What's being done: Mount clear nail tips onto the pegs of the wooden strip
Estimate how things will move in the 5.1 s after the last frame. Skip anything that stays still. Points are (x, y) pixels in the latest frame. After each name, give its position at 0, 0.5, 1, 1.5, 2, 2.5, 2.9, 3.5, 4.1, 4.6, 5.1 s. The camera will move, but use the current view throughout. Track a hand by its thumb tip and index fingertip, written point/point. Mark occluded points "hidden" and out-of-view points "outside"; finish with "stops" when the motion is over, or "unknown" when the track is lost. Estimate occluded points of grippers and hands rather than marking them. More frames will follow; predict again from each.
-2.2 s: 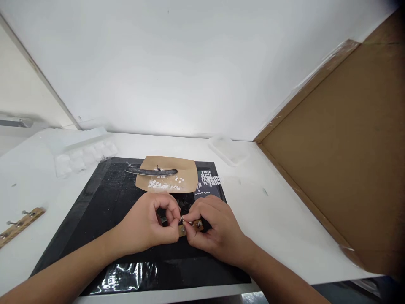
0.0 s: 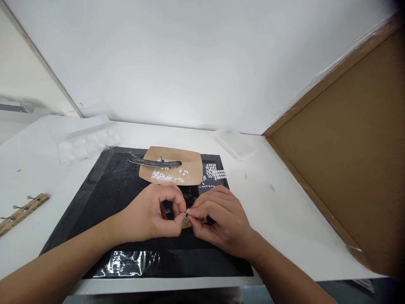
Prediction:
small metal peg stand: (187, 215) (186, 214) (187, 214) (186, 214) (185, 214) (184, 214) (185, 214) (190, 207) (189, 210) (185, 214) (178, 223)
left hand: (181, 220)/(181, 220) (178, 220)/(179, 220) (179, 220)/(181, 219) (179, 220)/(180, 219) (177, 218)/(177, 220) (176, 218)/(178, 220) (178, 218)/(179, 219) (188, 214)/(187, 207) (185, 210)/(187, 210) (183, 213)/(181, 213) (179, 221)/(180, 222)
right hand: (190, 212)/(194, 218) (191, 212)/(191, 217) (192, 212)/(192, 217) (191, 213)/(193, 217) (190, 213)/(192, 217) (190, 214)/(191, 217) (190, 216)/(191, 217) (193, 212)/(192, 209) (190, 210)/(188, 212) (194, 223)/(194, 202) (194, 235)/(194, 214)

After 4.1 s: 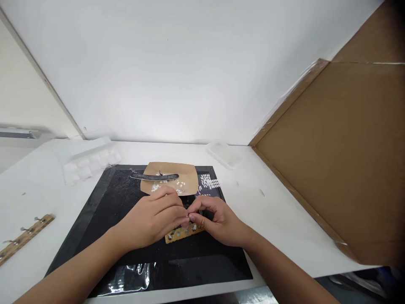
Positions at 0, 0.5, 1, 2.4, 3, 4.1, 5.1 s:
small metal peg stand: (188, 217) (184, 221) (179, 231) (179, 231) hidden hidden (181, 233)
small metal peg stand: (194, 227) (194, 227) (194, 227) (194, 219) (194, 208) (193, 212) (190, 218)
left hand: (184, 217)/(186, 217) (183, 220)/(181, 221) (180, 229)/(181, 230) (181, 233)/(183, 232) (181, 232)/(183, 234) (181, 230)/(181, 232) (184, 221)/(193, 213)
right hand: (189, 216)/(187, 219) (194, 230)/(192, 211) (195, 242)/(193, 222) (196, 220)/(192, 220) (197, 209)/(192, 207) (197, 215)/(192, 213) (191, 224)/(191, 202)

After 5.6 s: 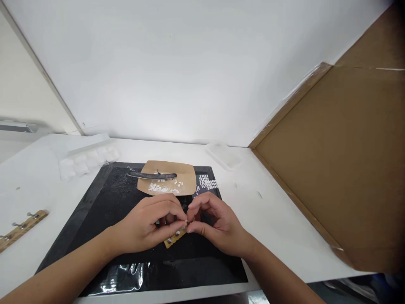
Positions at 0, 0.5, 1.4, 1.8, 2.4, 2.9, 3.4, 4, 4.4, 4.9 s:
small metal peg stand: (187, 223) (186, 221) (186, 211) (186, 214) (186, 214) (186, 216) (185, 213) (186, 209) stops
left hand: (181, 223)/(186, 221) (180, 220)/(183, 222) (184, 212)/(184, 217) (183, 213)/(185, 217) (181, 216)/(183, 216) (183, 218)/(185, 213) (181, 215)/(187, 211) (181, 210)/(188, 211) (181, 211)/(185, 210) (179, 213)/(184, 210)
right hand: (187, 228)/(191, 211) (186, 225)/(187, 218) (190, 212)/(186, 210) (189, 212)/(187, 213) (190, 213)/(186, 213) (193, 214)/(186, 218) (189, 214)/(187, 214) (191, 210)/(189, 215) (192, 211)/(185, 211) (189, 214)/(189, 216)

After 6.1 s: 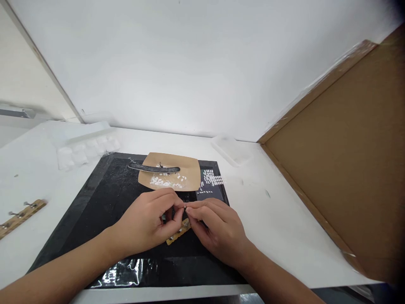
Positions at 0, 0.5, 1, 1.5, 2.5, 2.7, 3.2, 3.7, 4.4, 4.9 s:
small metal peg stand: (185, 208) (184, 210) (184, 210) (183, 215) (183, 215) (183, 215) (184, 215) (188, 214) (188, 214) (185, 221)
left hand: (178, 211)/(183, 213) (179, 212)/(182, 215) (179, 213)/(184, 216) (175, 218)/(178, 221) (179, 221)/(177, 224) (177, 220)/(176, 225) (178, 214)/(177, 220) (180, 214)/(187, 211) (182, 214)/(186, 214) (182, 216)/(184, 219)
right hand: (190, 213)/(191, 218) (190, 215)/(190, 221) (190, 214)/(189, 220) (189, 219)/(188, 223) (183, 223)/(188, 215) (182, 226)/(188, 217) (187, 221)/(189, 217) (193, 221)/(192, 218) (191, 220)/(193, 220) (187, 225)/(191, 223)

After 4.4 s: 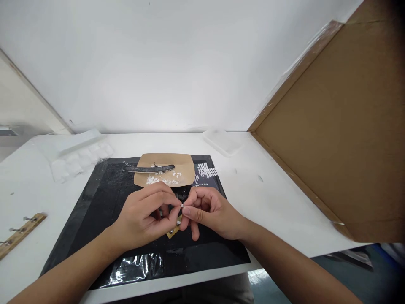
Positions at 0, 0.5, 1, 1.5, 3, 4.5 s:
small metal peg stand: (182, 207) (180, 213) (180, 214) (180, 217) (180, 213) (181, 217)
left hand: (177, 207)/(180, 207) (177, 209)/(179, 212) (178, 210)/(178, 215) (173, 216)/(176, 220) (175, 210)/(179, 211) (175, 219)/(181, 217)
right hand: (184, 211)/(187, 212) (181, 216)/(186, 215) (181, 217)/(187, 218) (182, 217)/(187, 220) (183, 215)/(181, 216) (184, 220)/(188, 219)

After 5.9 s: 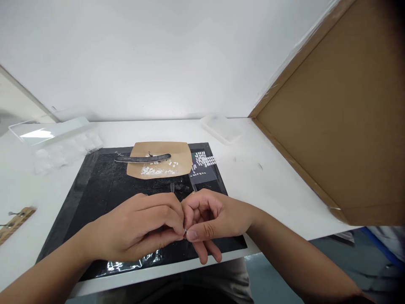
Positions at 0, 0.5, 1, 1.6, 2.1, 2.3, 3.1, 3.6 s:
left hand: (174, 231)/(183, 235) (174, 234)/(184, 238) (175, 235)/(184, 239) (176, 235)/(185, 239) (176, 238)/(183, 241) (177, 238)/(184, 241) (175, 237)/(181, 241) (177, 227)/(189, 228)
right hand: (190, 239)/(190, 235) (193, 242)/(190, 236) (193, 241)/(189, 236) (192, 243)/(188, 238) (193, 245)/(189, 240) (194, 247)/(190, 241) (194, 245)/(189, 238) (192, 236)/(192, 230)

